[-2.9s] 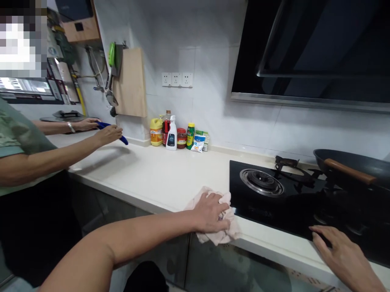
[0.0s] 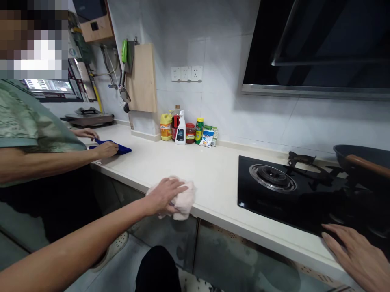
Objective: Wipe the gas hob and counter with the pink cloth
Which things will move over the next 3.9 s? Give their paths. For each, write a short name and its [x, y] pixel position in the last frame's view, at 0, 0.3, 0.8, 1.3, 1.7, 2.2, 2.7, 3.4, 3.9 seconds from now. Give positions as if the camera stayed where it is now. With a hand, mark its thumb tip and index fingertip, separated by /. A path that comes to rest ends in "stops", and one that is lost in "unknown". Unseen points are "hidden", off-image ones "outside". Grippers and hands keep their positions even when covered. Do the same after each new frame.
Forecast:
pink cloth: [174, 199] [163, 190] [217, 214] [298, 243] [310, 248] [216, 212] [266, 230] outside [258, 198]
left hand: [177, 212]/[188, 190] [158, 204]/[171, 182] [220, 233]/[233, 208] [328, 266]/[331, 246] [297, 258]/[305, 241] [217, 186]/[215, 182] stops
right hand: [324, 238]/[322, 230] [324, 238]/[321, 229] [324, 235]/[321, 227] [349, 259]/[340, 240] [299, 264]/[304, 232] [216, 220]/[214, 200] [270, 239]/[273, 221] outside [253, 209]/[246, 195]

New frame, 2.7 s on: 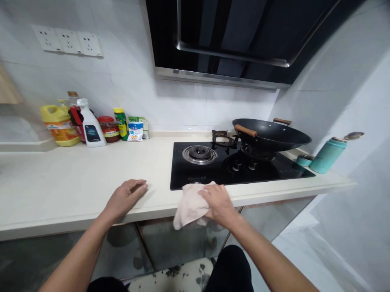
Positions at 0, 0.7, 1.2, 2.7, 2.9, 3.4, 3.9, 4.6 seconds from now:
pink cloth: [194, 204] [268, 186] [185, 180] [236, 157] [237, 158] [238, 153] [226, 161] [201, 178]
left hand: [147, 187]/[146, 184] [146, 188]/[146, 185] [146, 186]/[147, 184] [184, 170]/[186, 166] stops
right hand: [198, 209]/[198, 194] [273, 175]/[279, 164] [182, 192]/[175, 182] [232, 155]/[233, 154] [244, 165]/[240, 156] [232, 156]/[236, 153] unknown

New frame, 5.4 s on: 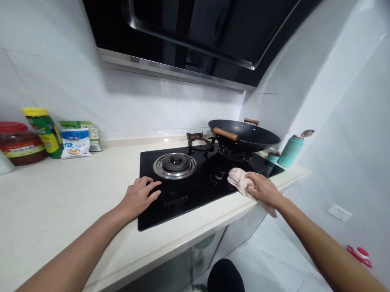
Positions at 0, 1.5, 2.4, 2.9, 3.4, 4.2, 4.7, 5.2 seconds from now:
pink cloth: [245, 184] [257, 184] [222, 173] [222, 166] [251, 183] [228, 163] [200, 168] [200, 170]
right hand: [250, 186]/[245, 179] [252, 173]/[251, 170] [219, 164]/[220, 164] [224, 180]/[224, 167] [259, 190]/[258, 180] [228, 162]/[223, 157] [200, 168]/[196, 161] [191, 171]/[197, 162]

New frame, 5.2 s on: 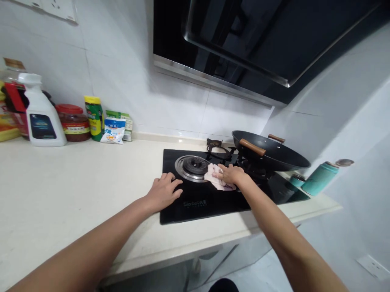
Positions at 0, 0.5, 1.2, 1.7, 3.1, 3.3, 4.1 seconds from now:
pink cloth: [219, 177] [219, 192] [275, 195] [295, 196] [230, 223] [233, 219] [226, 217]
left hand: [180, 189]/[182, 183] [180, 188]/[181, 182] [180, 188]/[180, 182] [181, 187]/[181, 182] [65, 239]/[73, 226] stops
right hand: [211, 175]/[216, 168] [217, 202]/[220, 193] [268, 192]/[271, 185] [292, 196]/[303, 198] [235, 202]/[227, 203] [241, 197]/[237, 200] [216, 201]/[219, 189]

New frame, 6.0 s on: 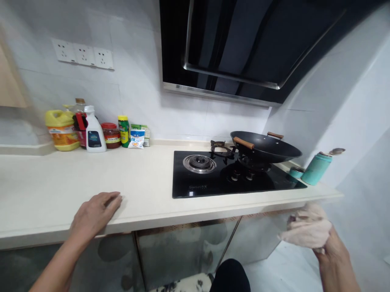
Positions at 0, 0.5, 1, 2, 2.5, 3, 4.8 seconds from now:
pink cloth: hidden [301, 262] [224, 229] [218, 163] [206, 156] hidden hidden
left hand: [120, 199]/[119, 198] [130, 200]/[132, 197] [227, 260]/[213, 204] [170, 179]/[172, 181] [170, 182]/[169, 185] [170, 182]/[169, 186] [163, 172]/[165, 171]

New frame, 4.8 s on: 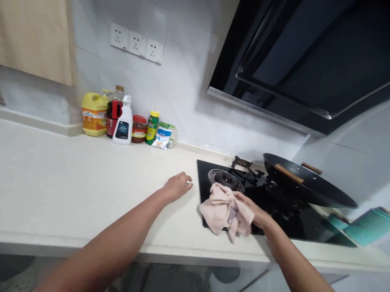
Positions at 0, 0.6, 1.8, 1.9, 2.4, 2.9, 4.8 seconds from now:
pink cloth: hidden [214, 202] [207, 180] [212, 187] [240, 200] [242, 196] [241, 175]
left hand: [192, 184]/[191, 183] [193, 186]/[192, 186] [193, 190]/[193, 191] [193, 191]/[193, 191] [193, 193]/[193, 193] [194, 193]/[194, 193] [195, 198]/[198, 198]

